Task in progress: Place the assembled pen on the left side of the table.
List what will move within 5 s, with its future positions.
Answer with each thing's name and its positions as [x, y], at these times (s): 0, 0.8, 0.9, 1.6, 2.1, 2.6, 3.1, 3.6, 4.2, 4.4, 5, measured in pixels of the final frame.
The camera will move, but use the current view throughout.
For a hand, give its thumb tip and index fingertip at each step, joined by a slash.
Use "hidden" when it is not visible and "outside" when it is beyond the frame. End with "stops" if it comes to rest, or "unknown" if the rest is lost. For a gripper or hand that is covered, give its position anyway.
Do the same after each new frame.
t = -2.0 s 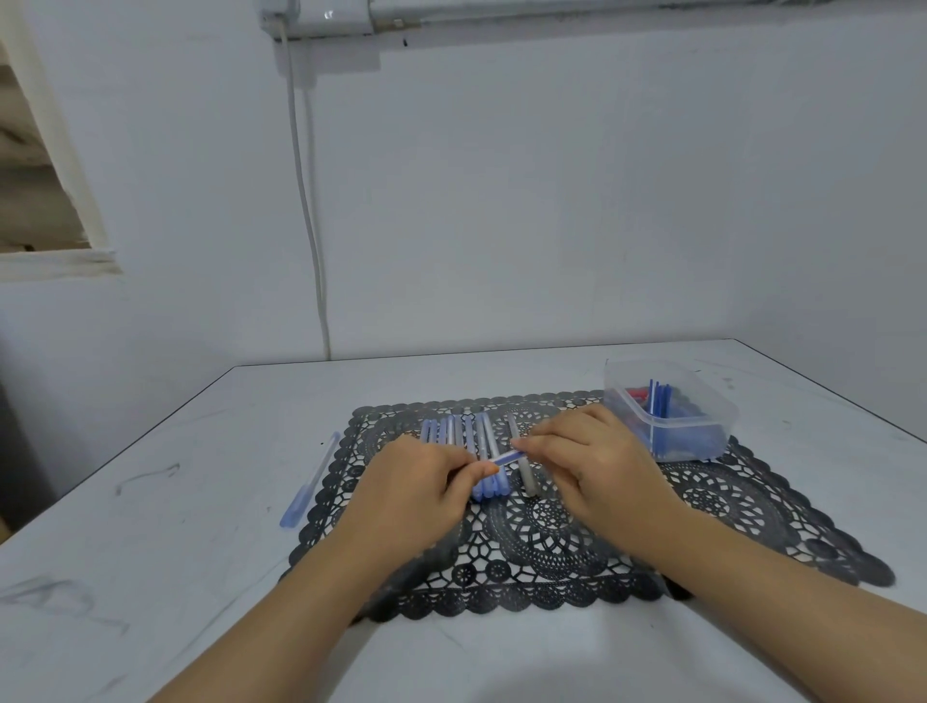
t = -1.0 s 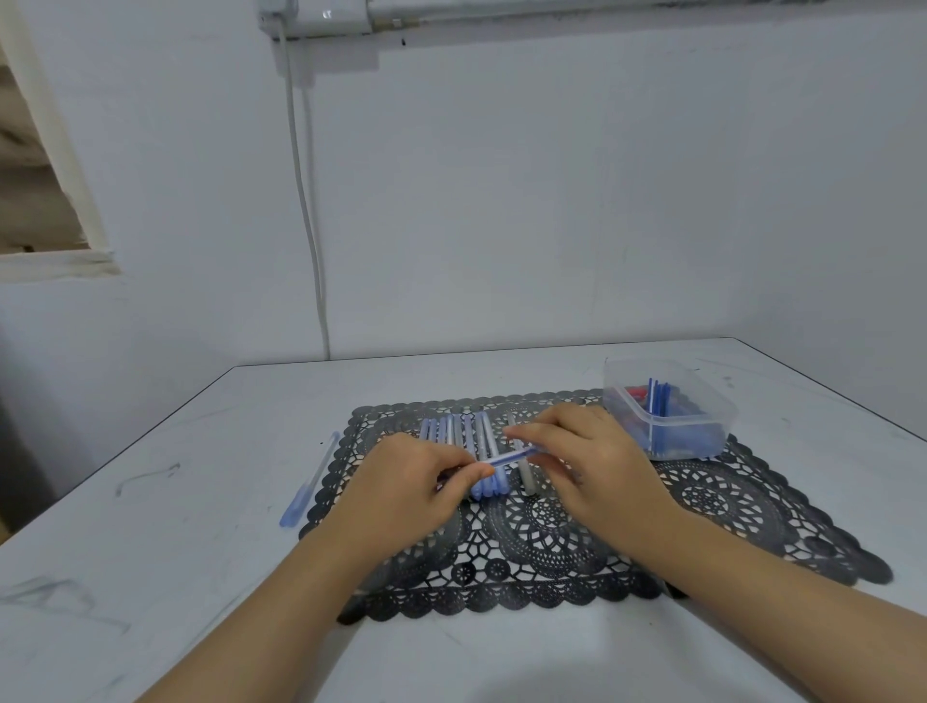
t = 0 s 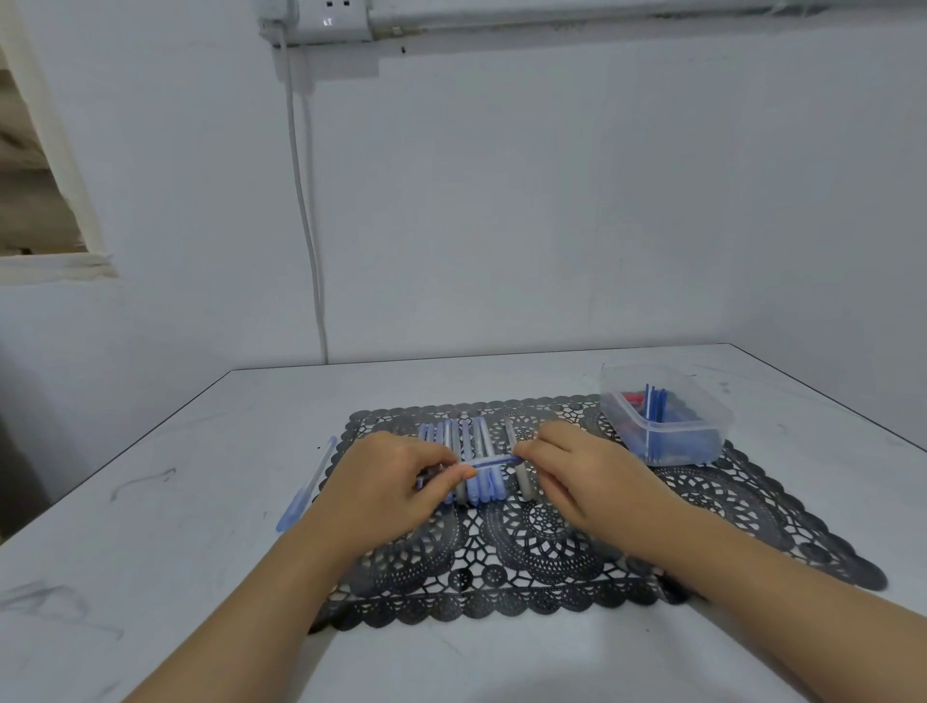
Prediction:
translucent blue pen barrel: [475, 462] [457, 448] [458, 448] [459, 450] [467, 456] stops
small blue pen tip: [516, 458] hidden hidden [552, 478] stops
blue ink cartridge: hidden [495, 437] [496, 438] [497, 438] [499, 449] [495, 453] [506, 453] [586, 438] [598, 453] [603, 458] [615, 474]
left hand: [479, 462]/[472, 470] [461, 446]/[459, 450] [460, 446]/[458, 450] [462, 446]/[458, 450] [470, 454]/[459, 464] [476, 458]/[466, 462] [474, 460]/[466, 463] [472, 459]/[467, 460] [474, 460]/[467, 462] [472, 459]/[466, 463] [470, 457]/[457, 467]
right hand: [536, 467]/[516, 456] [546, 423]/[559, 420] [542, 436]/[554, 432] [541, 483]/[531, 464] [557, 436]/[526, 413] [541, 464]/[511, 433] [574, 468]/[537, 443] [617, 438]/[605, 429] [620, 473]/[604, 468] [608, 448]/[590, 451] [624, 386]/[600, 395]

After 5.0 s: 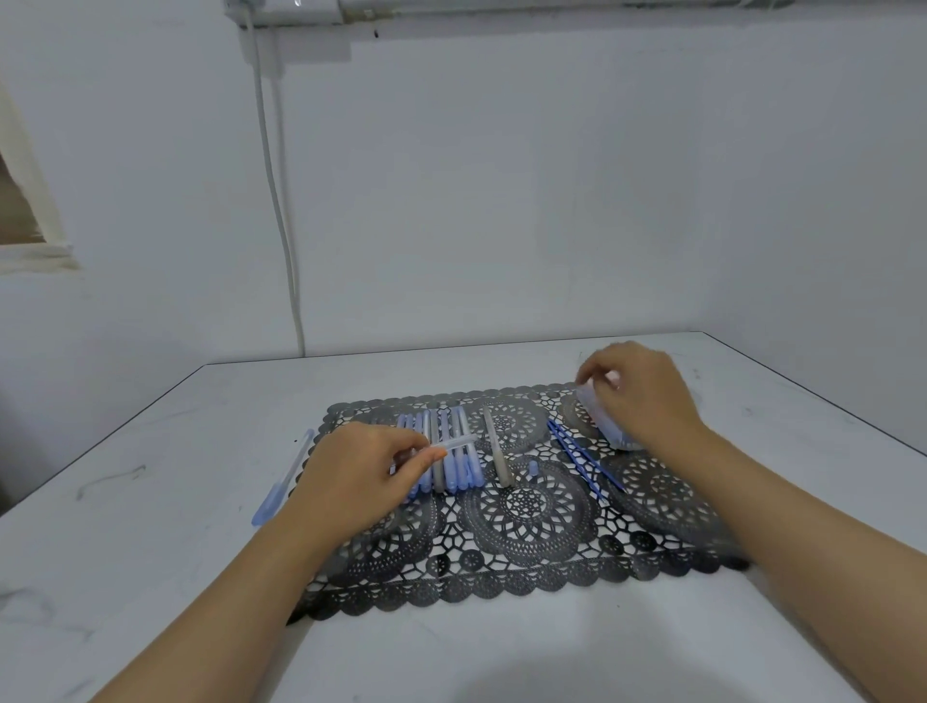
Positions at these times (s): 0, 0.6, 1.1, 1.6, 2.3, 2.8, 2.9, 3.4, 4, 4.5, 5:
blue ink cartridge: hidden hidden hidden hidden [609, 348] [529, 377] [526, 390] [602, 406] [604, 415] [597, 421] [511, 419]
right hand: [598, 373]/[575, 382] [622, 397]/[616, 394] [624, 400]/[622, 399] [610, 402]/[609, 401] [605, 359]/[603, 354] [517, 422]/[496, 393] [502, 428]/[486, 411] [559, 451]/[495, 400] [547, 454]/[481, 417] [526, 452]/[486, 428] [493, 424]/[516, 415]

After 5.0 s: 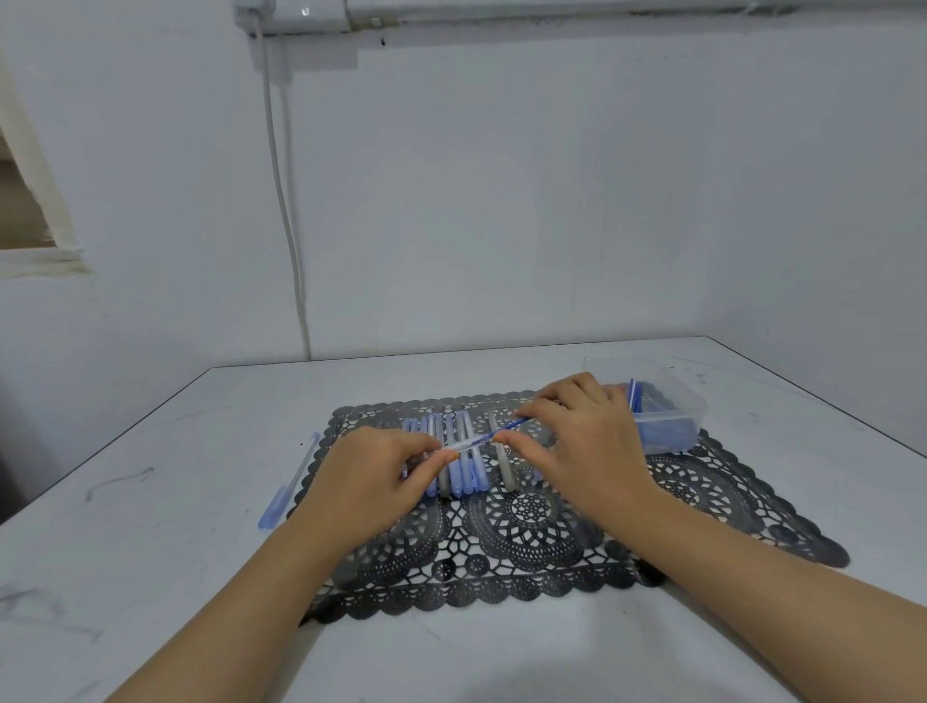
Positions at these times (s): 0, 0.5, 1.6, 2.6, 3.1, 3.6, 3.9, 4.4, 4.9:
small blue pen tip: [537, 474] [537, 474] [537, 474] [537, 474] [537, 474] [521, 454] [511, 441] [501, 445] [496, 447]
blue ink cartridge: [516, 423] [511, 424] [488, 440] [480, 455] [479, 448] [479, 449] [479, 448] [479, 449] hidden
right hand: [498, 429]/[521, 420] [500, 428]/[524, 418] [516, 450]/[508, 434] [507, 451]/[491, 451] [535, 429]/[508, 416] [523, 467]/[517, 462] [514, 447]/[505, 434] [500, 454]/[493, 435] [495, 452]/[486, 434]

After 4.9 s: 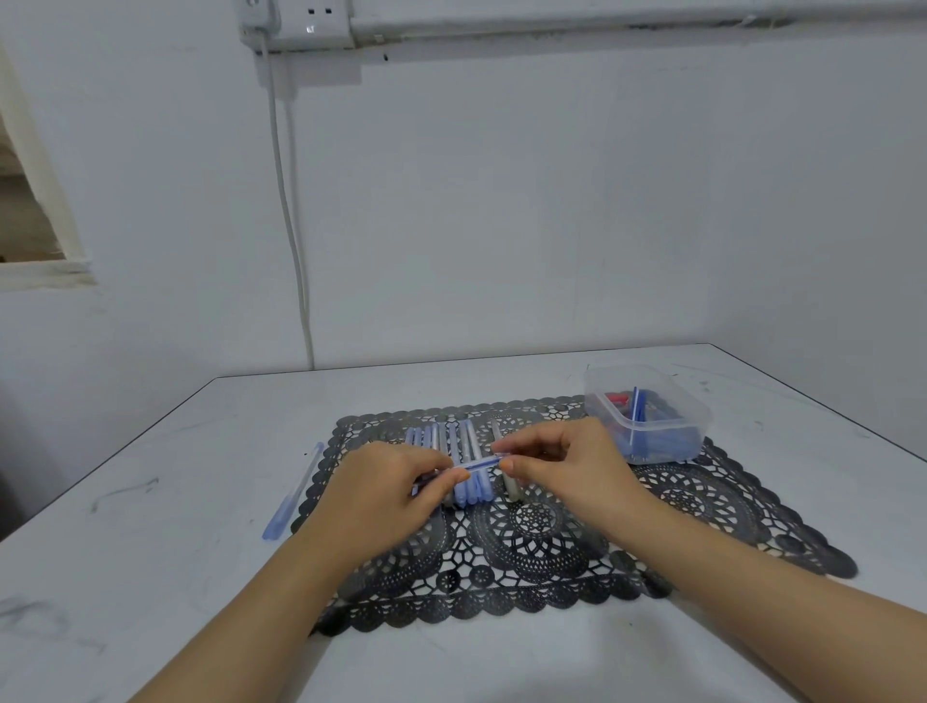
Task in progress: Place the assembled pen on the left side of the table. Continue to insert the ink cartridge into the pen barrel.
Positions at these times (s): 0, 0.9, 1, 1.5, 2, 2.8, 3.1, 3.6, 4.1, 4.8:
translucent blue pen barrel: [468, 465] [474, 470] [477, 472] [471, 464] [473, 463] [475, 466] [474, 466] [470, 469] [320, 422] [282, 490]
small blue pen tip: [500, 457] [500, 462] [505, 465] [501, 456] [501, 455] [500, 460] [506, 457] [496, 463] [334, 393] [306, 449]
left hand: [469, 466]/[459, 477] [469, 469]/[457, 492] [473, 473]/[463, 493] [467, 466]/[462, 486] [467, 464]/[456, 489] [475, 470]/[471, 481] [472, 466]/[468, 483] [476, 473]/[465, 484] [324, 426]/[328, 448] [299, 464]/[286, 484]
right hand: [499, 462]/[490, 444] [502, 454]/[492, 450] [505, 449]/[492, 445] [503, 452]/[498, 456] [498, 455]/[493, 449] [503, 444]/[501, 454] [498, 453]/[500, 446] [498, 453]/[498, 461] [490, 508]/[488, 442] [496, 513]/[484, 447]

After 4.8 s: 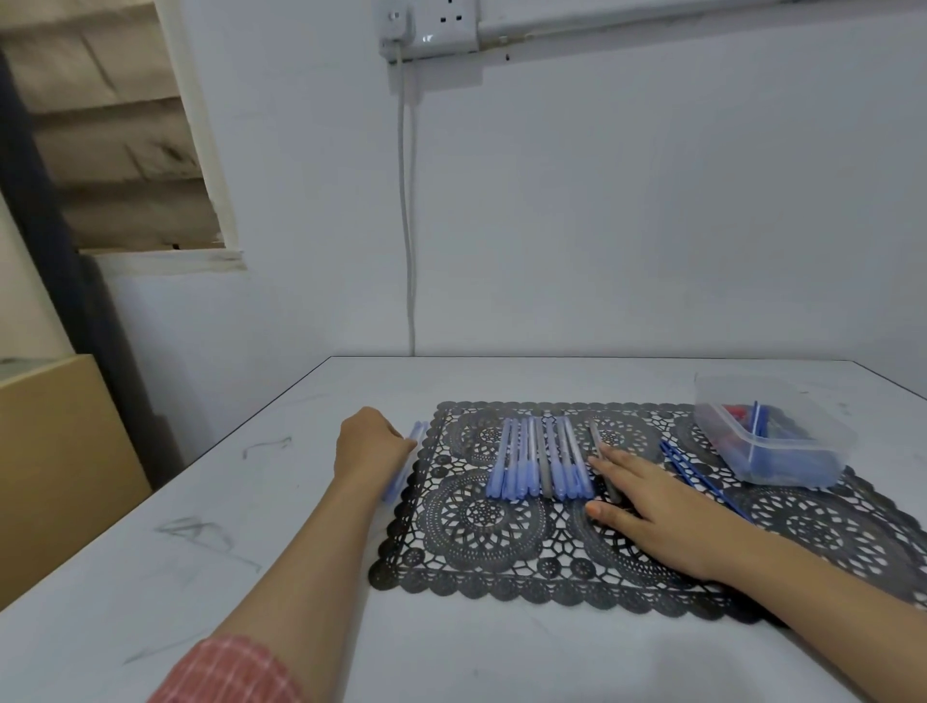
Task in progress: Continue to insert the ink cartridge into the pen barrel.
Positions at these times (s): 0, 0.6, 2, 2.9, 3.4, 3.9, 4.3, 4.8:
translucent grey pen barrel: [604, 461] [606, 458] [602, 426] [539, 432] [563, 448] [581, 458] stops
small grey pen tip: [592, 425] [595, 424] [576, 377] [522, 349] [608, 433] [604, 455] [607, 456] [611, 457]
left hand: [407, 440]/[396, 456] [403, 431]/[387, 450] [402, 423]/[401, 404] [540, 398]/[544, 401] [573, 446]/[570, 442] [585, 458]/[579, 460] [583, 461]/[561, 485] [578, 456]/[562, 493]
right hand: [604, 509]/[584, 445] [586, 486]/[584, 450] [611, 465]/[593, 460] [593, 470]/[567, 438] [607, 448]/[596, 394] [605, 455]/[599, 446] [620, 451]/[606, 446] [609, 456]/[597, 442]

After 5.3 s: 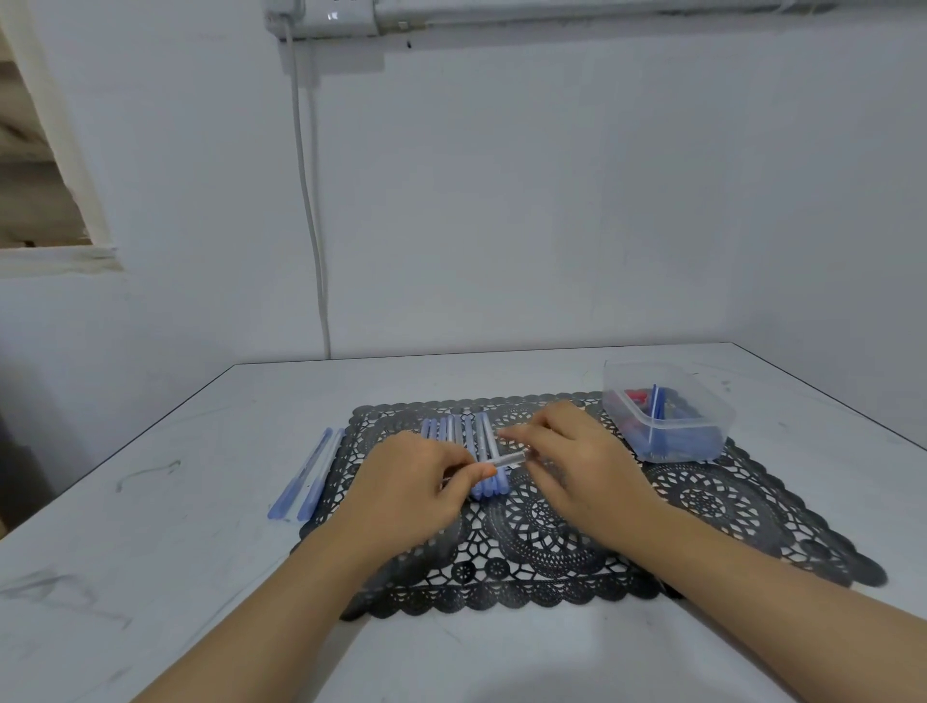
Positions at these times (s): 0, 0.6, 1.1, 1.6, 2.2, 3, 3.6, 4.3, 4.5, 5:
translucent grey pen barrel: [497, 461] [487, 449] [484, 450] [482, 444] [478, 444] [465, 438] [466, 439] stops
small grey pen tip: [527, 452] [517, 447] [512, 447] hidden hidden hidden hidden [534, 489] stops
left hand: [494, 455]/[469, 483] [487, 446]/[471, 456] [483, 447]/[470, 461] [479, 442]/[467, 457] [477, 444]/[464, 462] [469, 437]/[454, 452] stops
right hand: [526, 451]/[504, 428] [522, 447]/[506, 430] [514, 450]/[499, 435] [527, 447]/[506, 432] [522, 440]/[507, 434] [530, 434]/[533, 447] [512, 480]/[507, 476] [541, 426]/[525, 415] [545, 427]/[521, 405] [522, 450]/[500, 423]

